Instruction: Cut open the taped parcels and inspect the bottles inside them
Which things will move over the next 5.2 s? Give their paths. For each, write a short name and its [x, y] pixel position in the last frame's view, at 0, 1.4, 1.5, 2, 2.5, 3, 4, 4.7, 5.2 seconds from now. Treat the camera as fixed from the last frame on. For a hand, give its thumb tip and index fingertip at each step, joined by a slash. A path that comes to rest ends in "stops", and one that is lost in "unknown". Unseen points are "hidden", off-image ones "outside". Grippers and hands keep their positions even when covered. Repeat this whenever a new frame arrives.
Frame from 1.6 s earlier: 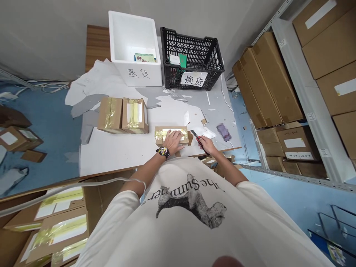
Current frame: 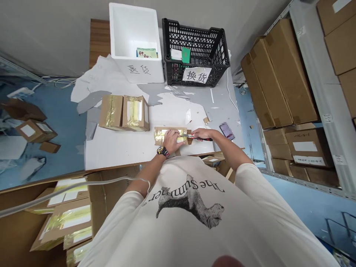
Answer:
red and black utility knife: [194, 136] [199, 129] [200, 132] [197, 139] [193, 137] [191, 137] [197, 139] [199, 140] [150, 132]
left hand: [184, 142]/[181, 139] [185, 145]/[183, 137] [184, 145]/[184, 138] [182, 148]/[183, 141] [182, 147]/[183, 140] [183, 147]/[183, 138] [183, 146]/[184, 139] [184, 140]/[183, 132] [154, 136]/[154, 137]
right hand: [193, 138]/[196, 140] [201, 128]/[199, 132] [201, 131]/[200, 135] [198, 138]/[196, 141] [194, 136]/[192, 139] [193, 136]/[192, 138] [198, 139]/[195, 140] [200, 137]/[195, 136] [171, 144]/[170, 135]

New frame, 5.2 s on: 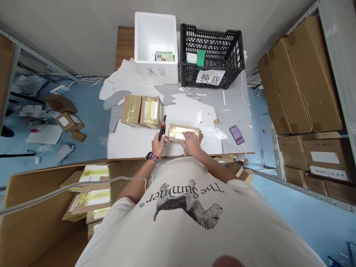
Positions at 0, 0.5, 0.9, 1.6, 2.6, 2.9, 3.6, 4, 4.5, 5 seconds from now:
red and black utility knife: [162, 130] [160, 138] [162, 139] [151, 142] [165, 138] [167, 140] [167, 145] [170, 147] [164, 139] [158, 140]
left hand: [166, 133]/[166, 134] [159, 140]/[163, 136] [160, 141]/[165, 140] [149, 145]/[152, 138] [163, 142]/[164, 135] [164, 144]/[164, 137] [166, 149]/[165, 141] [169, 150]/[167, 142] [162, 145]/[164, 137] [159, 144]/[162, 137]
right hand: [181, 142]/[181, 133] [180, 142]/[179, 137] [179, 142]/[179, 141] [180, 137]/[178, 129] [182, 131]/[177, 128] [182, 132]/[177, 128] [180, 134]/[175, 128] [179, 131]/[176, 129] [179, 132]/[175, 130] [179, 135]/[175, 133]

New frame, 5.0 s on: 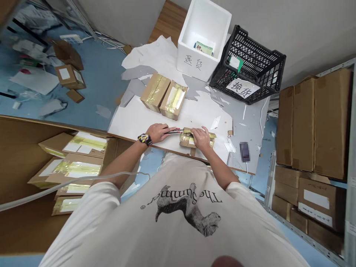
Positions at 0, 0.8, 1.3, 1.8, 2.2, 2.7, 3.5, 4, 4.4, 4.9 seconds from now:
small cardboard parcel with yellow tape: [198, 139] [197, 137] [197, 137] [199, 127] [193, 131] [198, 132] [193, 129] stops
red and black utility knife: [171, 131] [159, 134] [159, 134] [159, 134] [158, 132] [193, 139] [198, 128] [204, 129] [216, 134] [219, 135]
left hand: [172, 135]/[176, 129] [186, 133]/[183, 133] [179, 134]/[183, 132] unknown
right hand: [195, 133]/[190, 130] [215, 136]/[209, 140] [218, 139]/[210, 138] [210, 133]/[209, 131] [206, 137]/[205, 136] [192, 137]/[189, 133] [196, 130]/[193, 128] [205, 133]/[201, 130] [218, 139]/[216, 135] [219, 141]/[216, 138]

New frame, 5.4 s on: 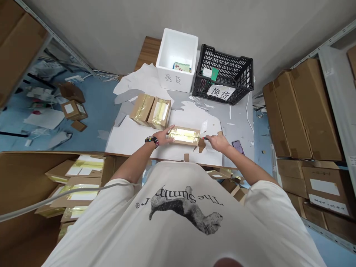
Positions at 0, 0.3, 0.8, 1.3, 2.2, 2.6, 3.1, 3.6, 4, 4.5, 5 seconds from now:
red and black utility knife: [208, 138] [209, 140] [227, 147] [206, 146] [206, 140] [213, 138] [205, 131] [199, 126] [209, 138] [208, 141] [191, 132]
left hand: [174, 141]/[171, 126] [173, 141]/[172, 125] [179, 137]/[181, 124] [190, 135]/[193, 128] [191, 133]/[192, 129] [190, 131]/[191, 130] [191, 137]/[192, 135] [191, 145]/[194, 137] [190, 143]/[193, 136] [191, 143]/[194, 136] [190, 138]/[190, 133]
right hand: [211, 140]/[208, 139] [214, 142]/[208, 139] [227, 151]/[226, 146] [206, 149]/[205, 142] [205, 144]/[203, 136] [212, 142]/[212, 136] [202, 135]/[203, 131] [196, 131]/[196, 127] [208, 140]/[207, 144] [201, 143]/[204, 146] [193, 140]/[190, 133]

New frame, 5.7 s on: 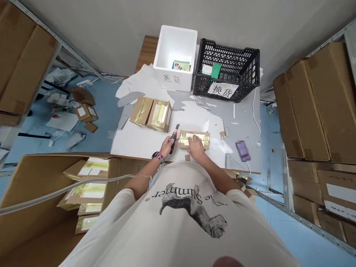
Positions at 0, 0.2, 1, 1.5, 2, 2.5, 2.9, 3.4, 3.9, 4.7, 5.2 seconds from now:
red and black utility knife: [174, 139] [170, 139] [172, 140] [172, 141] [168, 146] [170, 144] [171, 144] [161, 149] [158, 146] [173, 142] [172, 146]
left hand: [176, 138]/[175, 138] [169, 141]/[170, 139] [169, 143]/[172, 143] [170, 144]/[173, 142] [168, 147]/[171, 145] [169, 144]/[172, 141] [170, 146]/[174, 143] [162, 151]/[167, 149] [158, 148]/[161, 144] [173, 146]/[174, 138] [174, 151]/[173, 143]
right hand: [189, 147]/[189, 140] [190, 147]/[188, 139] [189, 144]/[189, 143] [190, 145]/[189, 143] [189, 145]/[188, 144] [182, 147]/[186, 142] [185, 148]/[187, 144] [184, 147]/[186, 140] [189, 137]/[187, 129] [186, 133]/[186, 128] [186, 133]/[186, 128]

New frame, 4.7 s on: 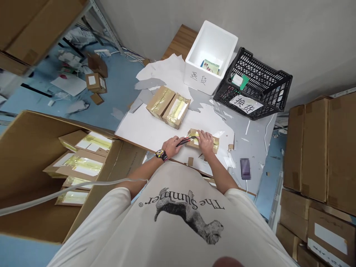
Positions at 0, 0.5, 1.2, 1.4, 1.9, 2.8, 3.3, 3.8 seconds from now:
red and black utility knife: [183, 142] [181, 145] [179, 143] [178, 137] [171, 139] [163, 138] stops
left hand: [181, 145]/[183, 138] [180, 150]/[181, 142] [179, 146]/[182, 137] [177, 142]/[183, 135] [169, 143]/[173, 137] [199, 143]/[197, 147] [191, 141]/[189, 142] [197, 149]/[201, 142]
right hand: [197, 137]/[197, 131] [197, 136]/[197, 131] [197, 137]/[198, 132] [198, 137]/[198, 133] [199, 139]/[197, 135] [205, 151]/[202, 150] [206, 148]/[209, 147] [210, 149]/[210, 144]

